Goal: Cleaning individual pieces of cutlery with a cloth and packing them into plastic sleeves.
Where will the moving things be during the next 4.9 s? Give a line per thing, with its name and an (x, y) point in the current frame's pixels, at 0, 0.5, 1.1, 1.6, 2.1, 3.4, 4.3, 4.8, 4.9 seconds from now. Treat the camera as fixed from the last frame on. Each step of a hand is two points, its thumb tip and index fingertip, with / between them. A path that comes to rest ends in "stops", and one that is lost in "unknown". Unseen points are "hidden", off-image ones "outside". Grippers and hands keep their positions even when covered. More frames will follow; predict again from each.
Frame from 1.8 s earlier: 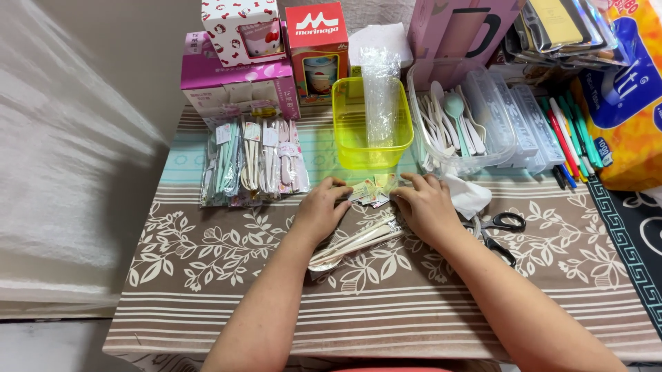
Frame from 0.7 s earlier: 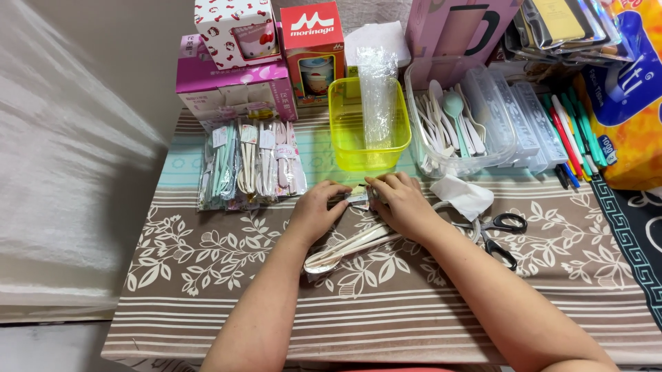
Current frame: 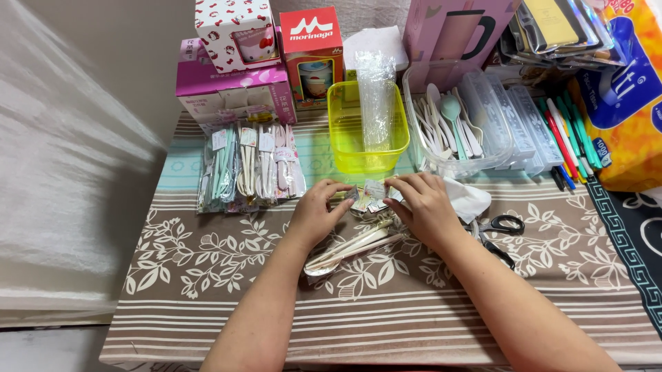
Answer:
clear plastic sleeve of beige cutlery: (353, 249) (353, 249) (371, 238) (363, 236) (366, 230) (360, 229) (357, 233) (355, 232) (362, 235)
pile of small paper labels: (368, 198) (384, 200) (373, 192) stops
small paper label: (352, 193) (367, 199) (412, 204) (416, 194) (407, 196) (385, 209) (377, 219) (370, 220) hidden
left hand: (352, 201)/(352, 188) (363, 203)/(363, 199) (367, 233)/(363, 232) (368, 224)/(371, 217) (376, 233)/(379, 212) (369, 213)/(372, 208) (370, 212)/(375, 210) (369, 209)/(378, 204) (371, 215)/(385, 205)
right hand: (388, 198)/(387, 180) (374, 216)/(382, 191) (423, 199)/(415, 191) (424, 186)/(414, 179) (419, 189)/(414, 184) (401, 206)/(396, 195) (393, 224)/(390, 210) (401, 216)/(401, 182) (397, 227)/(385, 183)

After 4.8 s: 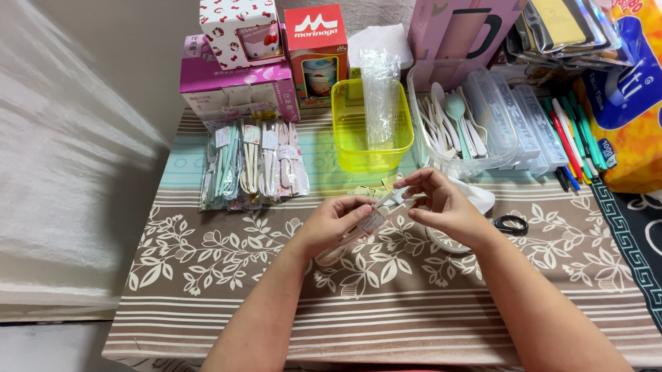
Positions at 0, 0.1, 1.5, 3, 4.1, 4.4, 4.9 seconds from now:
clear plastic sleeve of beige cutlery: (357, 232) (365, 236) (330, 244) (371, 249) stops
small paper label: (372, 221) hidden hidden hidden (367, 246) stops
roll of white tape: (450, 231) (450, 231) (437, 220) (413, 204) (412, 157) stops
left hand: (371, 210)/(381, 205) (374, 216)/(387, 206) (390, 260)/(388, 253) (406, 219)/(411, 207) (408, 179)/(402, 172) (403, 174)/(400, 167) (395, 173)/(392, 172)
right hand: (403, 218)/(404, 182) (399, 228)/(388, 184) (427, 234)/(439, 238) (432, 210)/(426, 224) (419, 189)/(402, 198) (413, 193)/(407, 199) (403, 196)/(403, 200)

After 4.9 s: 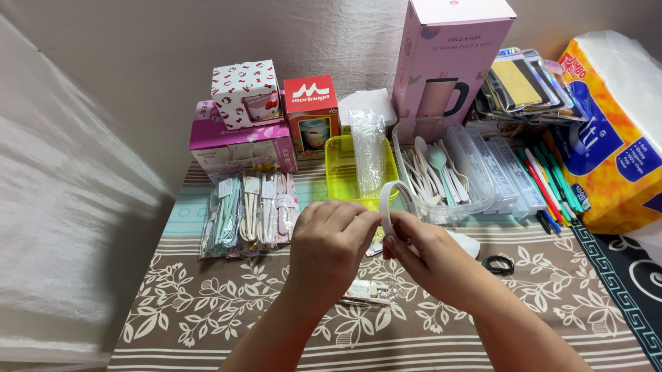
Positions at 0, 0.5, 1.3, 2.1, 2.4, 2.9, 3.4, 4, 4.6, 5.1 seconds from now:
clear plastic sleeve of beige cutlery: (359, 292) (359, 292) (359, 292) (359, 292) (359, 292) (359, 292) (359, 292) (359, 292) (359, 292) (344, 288)
roll of white tape: (395, 209) (384, 213) (398, 266) (397, 272) (398, 277) (394, 280) (394, 284) (429, 278) stops
black-handled scissors: (496, 266) (496, 266) (483, 278) (461, 279) (440, 266) (433, 263) (432, 267) (473, 265) (480, 255) (480, 255)
left hand: (378, 220)/(375, 219) (374, 216)/(374, 210) (388, 247)/(389, 250) (391, 253)/(391, 258) (394, 258)/(392, 261) (394, 259)/(392, 263) (393, 259)/(392, 264) (409, 239)/(398, 219) (407, 263)/(383, 246) (368, 223)/(346, 201)
right hand: (388, 241)/(388, 244) (387, 239)/(371, 234) (495, 280)/(496, 277) (465, 302)/(457, 273) (454, 291)/(447, 252) (449, 285)/(441, 252) (449, 287)/(448, 265) (483, 293)/(490, 256) (417, 267)/(409, 274) (391, 282)/(382, 266)

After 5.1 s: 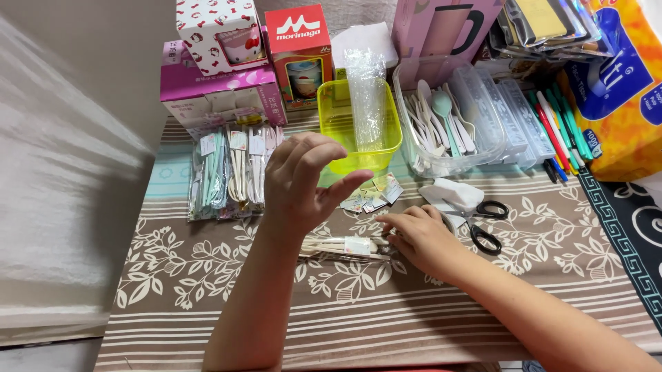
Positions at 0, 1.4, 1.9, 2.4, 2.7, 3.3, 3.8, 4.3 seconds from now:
clear plastic sleeve of beige cutlery: (342, 247) (370, 202) (372, 203) (373, 197) stops
left hand: (370, 178)/(344, 154) (377, 181)/(376, 170) (379, 185)/(378, 172) (368, 162)/(369, 153) (370, 163)/(370, 156) (366, 160)/(373, 154) (360, 166)/(369, 156) (364, 168)/(367, 164)
right hand: (391, 237)/(382, 221) (384, 172)/(399, 122) (395, 176)/(407, 116) (395, 164)/(407, 120) (394, 163)/(407, 119) (396, 164)/(419, 111) (393, 167)/(413, 126) (387, 166)/(409, 117)

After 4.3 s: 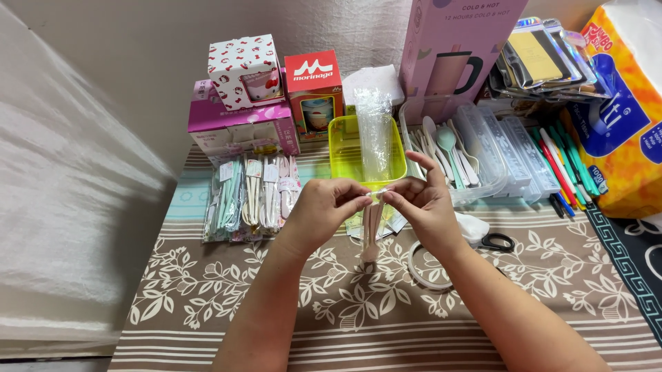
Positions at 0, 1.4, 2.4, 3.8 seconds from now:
left hand: (367, 199)/(370, 195) (377, 211)/(381, 205) (376, 209)/(375, 174) (329, 218)/(339, 214)
right hand: (389, 198)/(410, 153) (383, 203)/(386, 210) (388, 201)/(388, 204) (429, 209)/(419, 204)

